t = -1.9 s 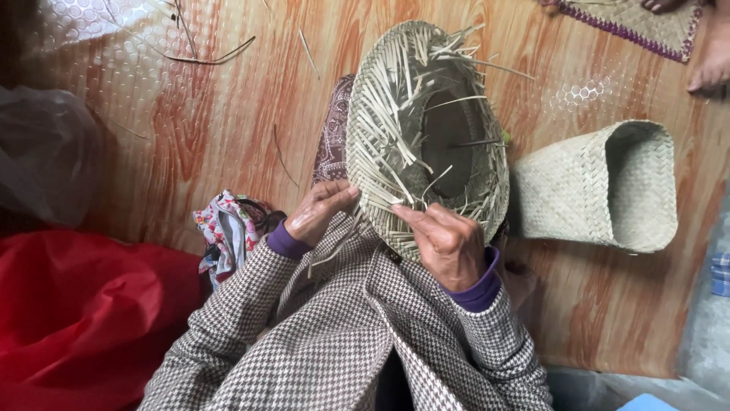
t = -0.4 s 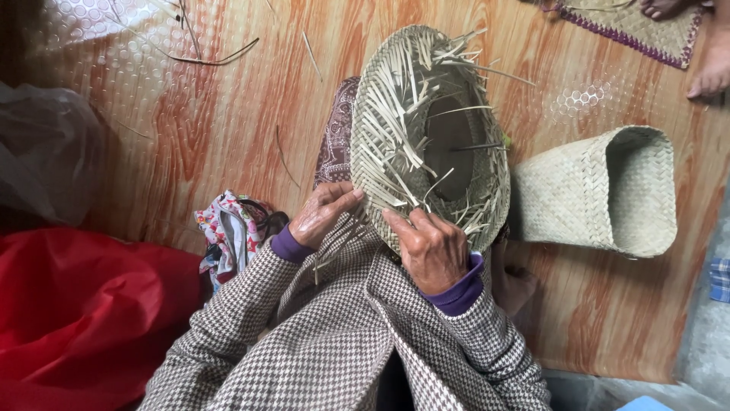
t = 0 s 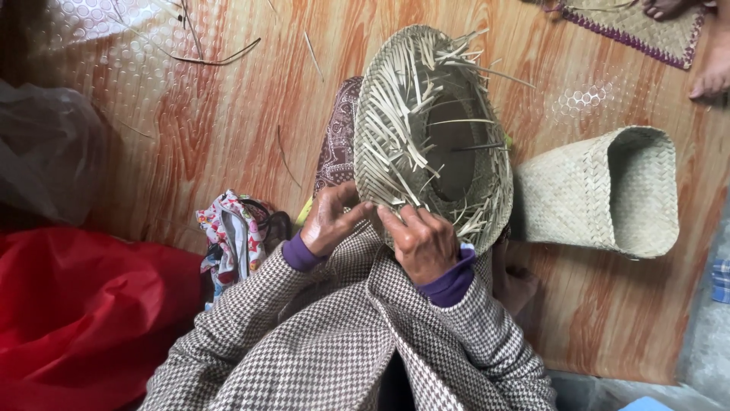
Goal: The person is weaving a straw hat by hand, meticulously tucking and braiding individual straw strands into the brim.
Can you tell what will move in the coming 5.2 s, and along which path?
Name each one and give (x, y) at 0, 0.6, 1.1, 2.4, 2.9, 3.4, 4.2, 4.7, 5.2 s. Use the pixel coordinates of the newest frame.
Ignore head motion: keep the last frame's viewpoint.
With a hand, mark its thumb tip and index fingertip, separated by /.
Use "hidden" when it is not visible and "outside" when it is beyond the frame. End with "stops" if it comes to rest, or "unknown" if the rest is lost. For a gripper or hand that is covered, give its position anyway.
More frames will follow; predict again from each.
left hand: (381, 203)/(376, 207) (376, 200)/(362, 206) (364, 205)/(362, 201) (363, 209)/(360, 208) (362, 207)/(364, 207) (342, 253)/(348, 252) (361, 205)/(360, 205) (367, 200)/(370, 190) (369, 205)/(365, 205)
right hand: (401, 218)/(383, 208) (393, 211)/(382, 206) (393, 210)/(377, 204) (374, 206)/(369, 203) (381, 206)/(373, 205) (381, 205)/(376, 205) (379, 209)/(374, 207) (382, 210)/(376, 208) (388, 208)/(383, 204)

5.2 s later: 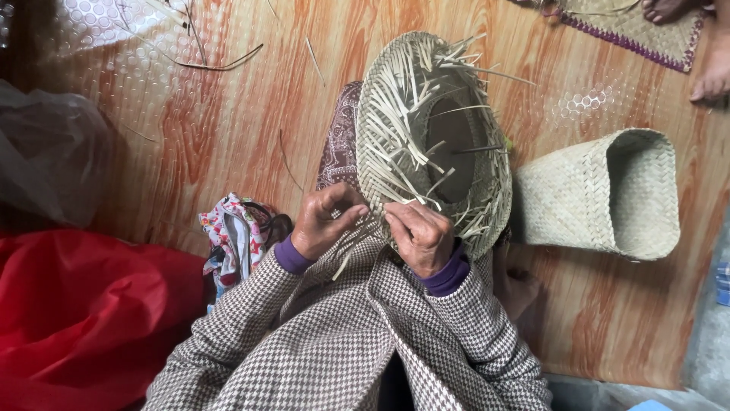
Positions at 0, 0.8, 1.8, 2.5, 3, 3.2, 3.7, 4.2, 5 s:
left hand: (370, 209)/(366, 209) (369, 199)/(357, 216) (367, 194)/(356, 215) (363, 195)/(362, 214) (374, 203)/(369, 220) (386, 224)/(373, 226) (383, 225)/(377, 219) (384, 192)/(373, 176) (356, 177)/(360, 198)
right hand: (388, 211)/(383, 208) (436, 237)/(405, 223) (452, 246)/(428, 237) (411, 237)/(400, 227) (407, 224)/(389, 217) (406, 218)/(393, 211) (407, 206)/(399, 202) (419, 212)/(406, 202) (405, 222)/(395, 220)

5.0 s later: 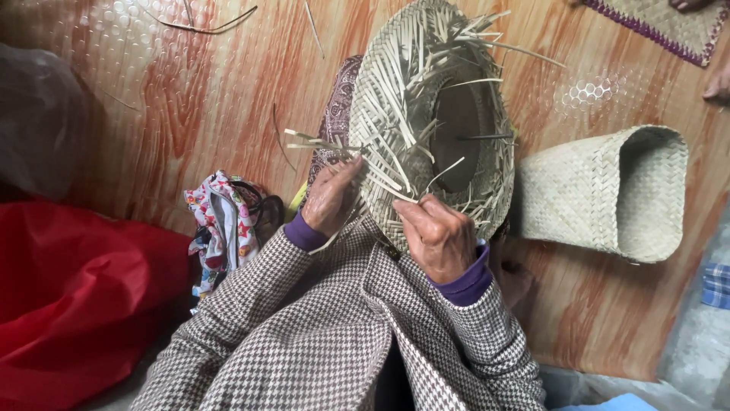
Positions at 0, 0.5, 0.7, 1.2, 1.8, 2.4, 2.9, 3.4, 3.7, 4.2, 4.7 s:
left hand: (360, 159)/(362, 183) (359, 160)/(356, 183) (361, 162)/(358, 184) (361, 200)/(357, 177) (360, 197)/(356, 176) (356, 186)/(355, 173) (367, 191)/(362, 187) (362, 194)/(363, 194) (363, 197)/(359, 194) (363, 199)/(360, 198) (367, 202)/(365, 201)
right hand: (408, 210)/(398, 208) (410, 215)/(391, 210) (404, 212)/(386, 207) (408, 211)/(389, 205) (411, 212)/(390, 208) (400, 205)/(386, 206) (388, 202)/(380, 199) (393, 204)/(376, 199) (390, 202)/(374, 197) (388, 201)/(372, 195) (383, 200)/(378, 198)

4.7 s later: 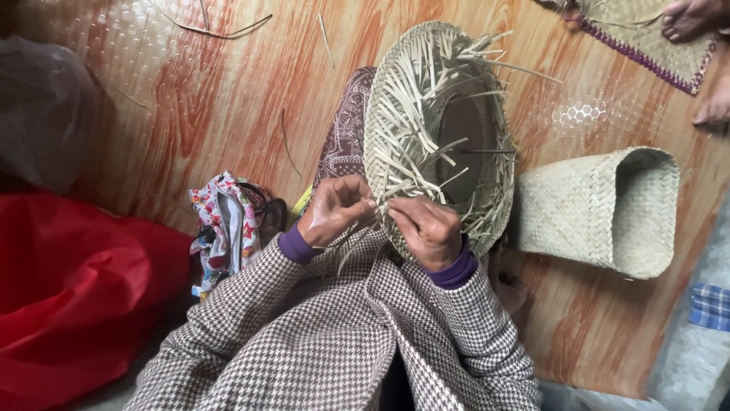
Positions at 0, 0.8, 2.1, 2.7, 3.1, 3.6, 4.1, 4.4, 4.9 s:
left hand: (377, 207)/(375, 206) (375, 203)/(378, 206) (379, 204)/(376, 200) (388, 202)/(391, 191) (377, 190)/(361, 174) (379, 193)/(366, 210) (385, 190)/(380, 201) (383, 188)/(377, 214) (377, 189)/(370, 217)
right hand: (393, 206)/(389, 204) (396, 210)/(393, 204) (395, 213)/(394, 207) (396, 211)/(396, 205) (415, 214)/(399, 204) (444, 234)/(417, 217) (483, 244)/(487, 230) (421, 239)/(403, 231) (416, 226)/(402, 219)

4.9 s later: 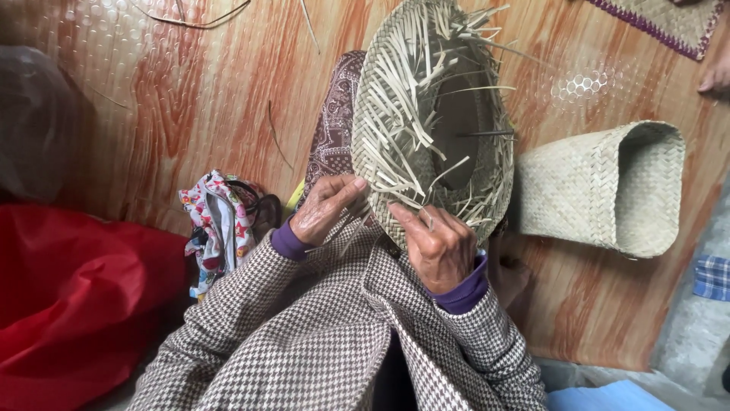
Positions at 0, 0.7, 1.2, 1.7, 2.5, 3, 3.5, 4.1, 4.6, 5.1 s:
left hand: (367, 180)/(360, 208) (378, 201)/(371, 210) (366, 193)/(369, 200) (373, 193)/(373, 205) (371, 194)/(367, 210) (367, 196)/(366, 208) (371, 194)/(368, 208) (365, 190)/(362, 207) (368, 196)/(370, 206) (365, 190)/(368, 201)
right hand: (408, 215)/(394, 209) (404, 206)/(383, 202) (404, 206)/(384, 199) (408, 210)/(385, 199) (398, 203)/(375, 201) (398, 207)/(382, 201) (403, 210)/(378, 197) (405, 210)/(391, 207) (403, 210)/(383, 200) (388, 202)/(377, 198)

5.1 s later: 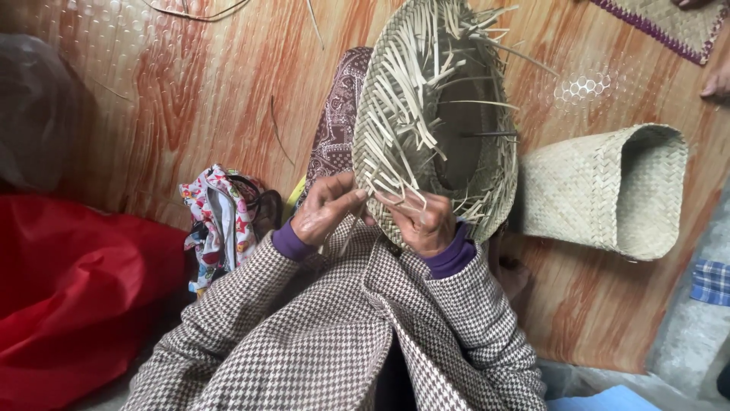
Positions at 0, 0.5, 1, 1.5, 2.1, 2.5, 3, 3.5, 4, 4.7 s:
left hand: (367, 188)/(371, 199) (357, 186)/(360, 197) (359, 191)/(363, 194) (367, 182)/(365, 196) (367, 194)/(368, 200) (366, 196)/(369, 201) (378, 204)/(374, 204) (381, 200)/(373, 211) (383, 204)/(373, 208) (372, 181)/(372, 190)
right hand: (390, 201)/(379, 196) (393, 201)/(381, 195) (392, 201)/(378, 196) (391, 203)/(371, 200) (408, 207)/(393, 200) (403, 208)/(385, 202) (397, 201)/(393, 195) (389, 226)/(370, 219) (393, 212)/(397, 202) (388, 197)/(389, 196)

